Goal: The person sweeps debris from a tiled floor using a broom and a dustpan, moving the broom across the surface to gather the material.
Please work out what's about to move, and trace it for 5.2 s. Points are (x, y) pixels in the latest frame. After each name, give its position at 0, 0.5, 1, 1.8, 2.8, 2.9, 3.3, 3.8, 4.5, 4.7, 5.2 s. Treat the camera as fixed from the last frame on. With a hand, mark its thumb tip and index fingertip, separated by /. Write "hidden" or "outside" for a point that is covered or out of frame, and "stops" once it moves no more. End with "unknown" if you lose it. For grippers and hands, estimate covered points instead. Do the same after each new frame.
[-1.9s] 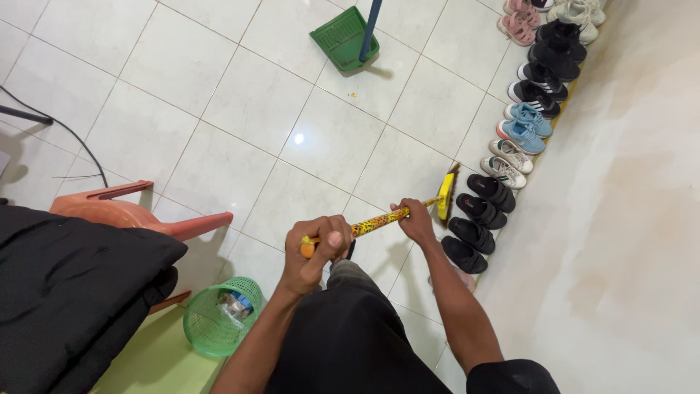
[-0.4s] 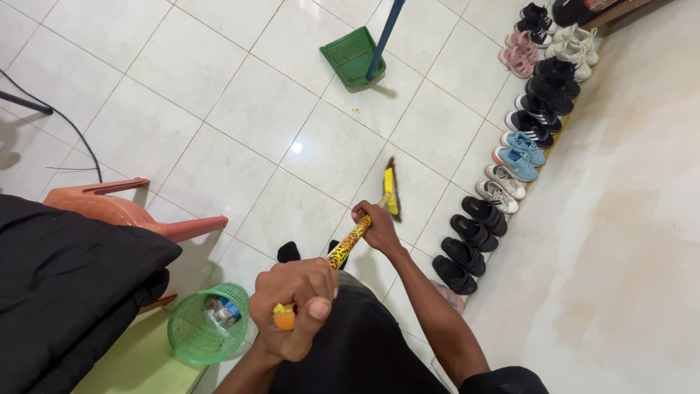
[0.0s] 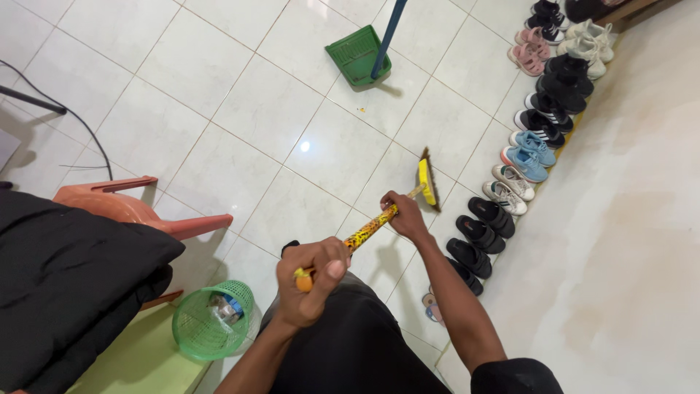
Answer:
yellow broom with patterned handle: (380, 221) (377, 213) (327, 217) (282, 222) (329, 217) (328, 214) (324, 211) (342, 203) (290, 148) (265, 127) (236, 100)
left hand: (337, 263)/(318, 284) (356, 249)/(336, 274) (281, 260)/(268, 289) (127, 259)/(139, 282) (283, 218)/(273, 252) (283, 220)/(271, 254) (271, 242)/(242, 274) (271, 154)/(268, 189) (220, 73)/(205, 116) (178, 48)/(167, 87) outside/(64, 30)
right hand: (382, 205)/(385, 205) (376, 198)/(378, 197) (328, 206)/(331, 203) (306, 207)/(315, 211) (328, 208)/(335, 210) (324, 205)/(330, 208) (319, 196)/(334, 208) (347, 200)/(359, 217) (300, 158)/(310, 171) (282, 139)/(293, 154) (267, 121)/(283, 143)

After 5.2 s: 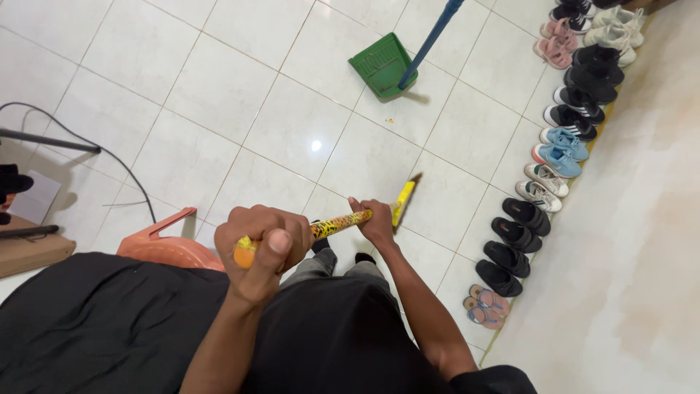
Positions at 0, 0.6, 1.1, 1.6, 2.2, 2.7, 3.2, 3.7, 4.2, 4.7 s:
yellow broom with patterned handle: (350, 220) (378, 236) (350, 221) (343, 227) (355, 228) (349, 217) (346, 207) (346, 196) (373, 200) (402, 191)
left hand: (283, 234)/(263, 263) (366, 211)/(340, 240) (328, 232)/(307, 252) (292, 252)/(259, 270) (319, 189)/(296, 219) (329, 192)/(306, 223) (331, 224)/(291, 239) (299, 213)/(261, 228) (335, 156)/(315, 184) (404, 163)/(373, 191)
right hand: (348, 200)/(363, 216) (375, 226)/(384, 244) (344, 202)/(356, 219) (343, 206)/(359, 226) (358, 220)/(367, 240) (346, 209)/(354, 225) (345, 190)/(351, 209) (350, 178)/(362, 200) (376, 195)/(383, 215) (388, 188)/(397, 202)

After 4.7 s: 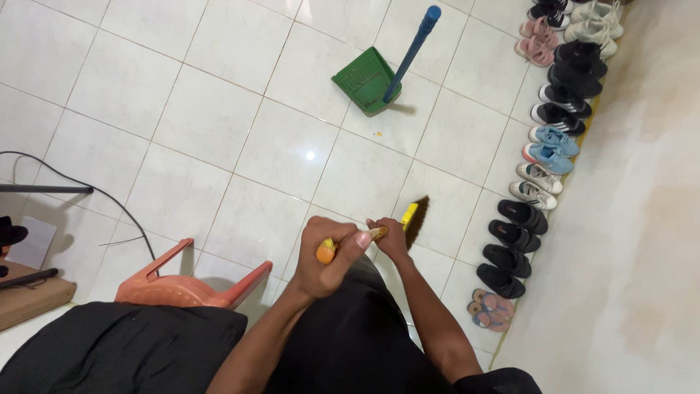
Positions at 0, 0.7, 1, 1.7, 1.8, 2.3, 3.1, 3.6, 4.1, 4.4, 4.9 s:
yellow broom with patterned handle: (376, 233) (396, 220) (411, 218) (397, 201) (387, 201) (344, 206) (382, 197) (393, 188) (370, 202) (348, 214) (281, 219)
left hand: (363, 233)/(335, 262) (433, 267)/(388, 280) (427, 254)/(391, 273) (393, 219)/(365, 248) (381, 222)/(354, 251) (333, 239)/(299, 268) (367, 237)/(340, 264) (389, 226)/(378, 255) (374, 242)/(362, 277) (339, 257)/(326, 290) (183, 302)/(179, 317)
right hand: (367, 221)/(377, 233) (372, 202)/(393, 214) (391, 202)/(410, 216) (386, 191)/(395, 195) (378, 191)/(387, 196) (340, 193)/(351, 198) (380, 186)/(393, 185) (384, 176)/(393, 174) (359, 195)/(365, 189) (340, 203)/(346, 198) (296, 199)/(319, 205)

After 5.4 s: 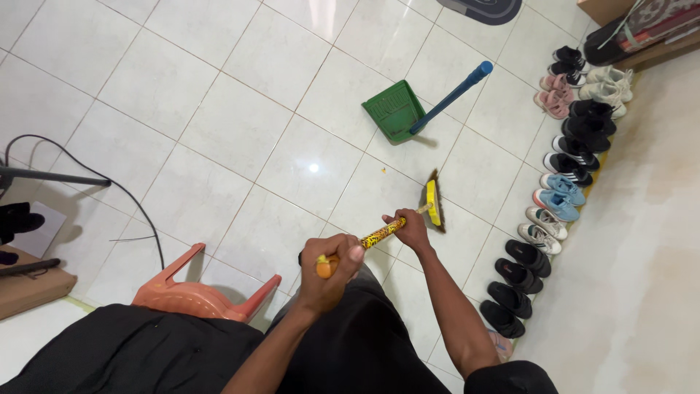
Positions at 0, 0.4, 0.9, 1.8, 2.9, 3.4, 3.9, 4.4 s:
yellow broom with patterned handle: (385, 231) (383, 227) (391, 230) (423, 236) (333, 171) (339, 180) (358, 194) (334, 177)
left hand: (360, 249)/(340, 272) (379, 244)/(362, 272) (417, 274)/(389, 302) (412, 225)/(403, 256) (302, 147)/(273, 179) (277, 126)/(253, 158) (334, 147)/(308, 173) (313, 155)/(276, 179)
right hand: (382, 219)/(401, 228) (369, 218)/(383, 225) (362, 214)/(382, 221) (406, 225)/(425, 237) (329, 170)/(348, 184) (346, 188)/(364, 205) (360, 204)/(369, 212) (326, 179)/(345, 192)

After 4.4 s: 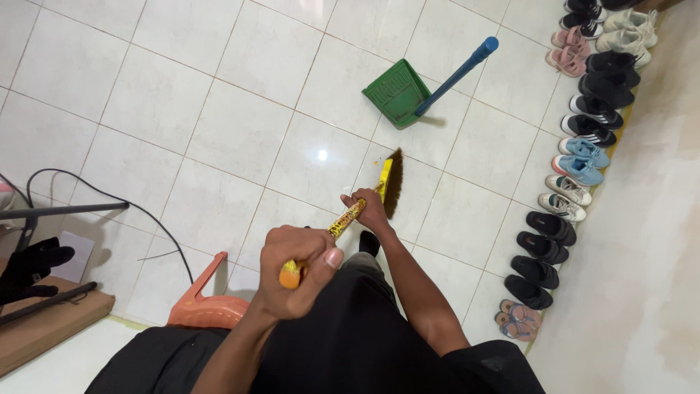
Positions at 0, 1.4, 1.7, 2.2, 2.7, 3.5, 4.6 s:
yellow broom with patterned handle: (351, 214) (359, 238) (346, 234) (318, 229) (311, 230) (361, 211) (412, 130)
left hand: (333, 248)/(299, 276) (325, 220)/(304, 245) (313, 241)/(283, 266) (285, 293)/(247, 304) (217, 250)/(192, 273) (340, 171)/(310, 198) (450, 93)/(408, 106)
right hand: (341, 198)/(362, 208) (368, 232)/(375, 240) (348, 218)/(359, 233) (328, 195)/(341, 212) (329, 203)/(343, 223) (367, 207)/(374, 225) (388, 137)/(397, 156)

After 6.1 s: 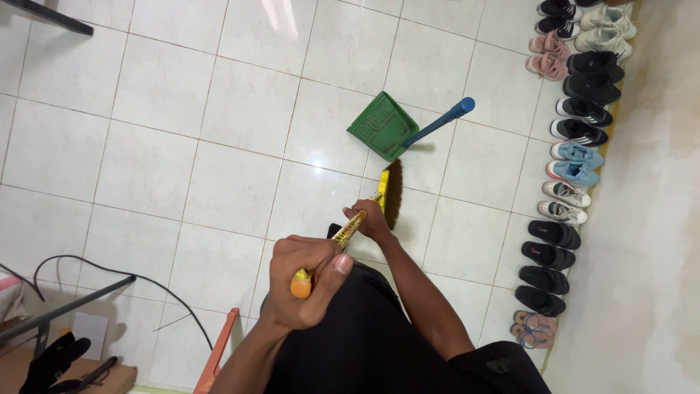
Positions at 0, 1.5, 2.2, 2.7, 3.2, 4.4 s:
yellow broom with patterned handle: (352, 225) (304, 225) (232, 207) (196, 215) (281, 210) (307, 215)
left hand: (344, 254)/(312, 288) (237, 230)/(205, 256) (133, 238)/(104, 262) outside (187, 214)/(180, 239) (206, 245)/(186, 279)
right hand: (344, 211)/(358, 219) (320, 214)/(333, 223) (262, 191)/(277, 200) (245, 195)/(265, 211) (309, 199)/(325, 212) (317, 202)/(336, 213)

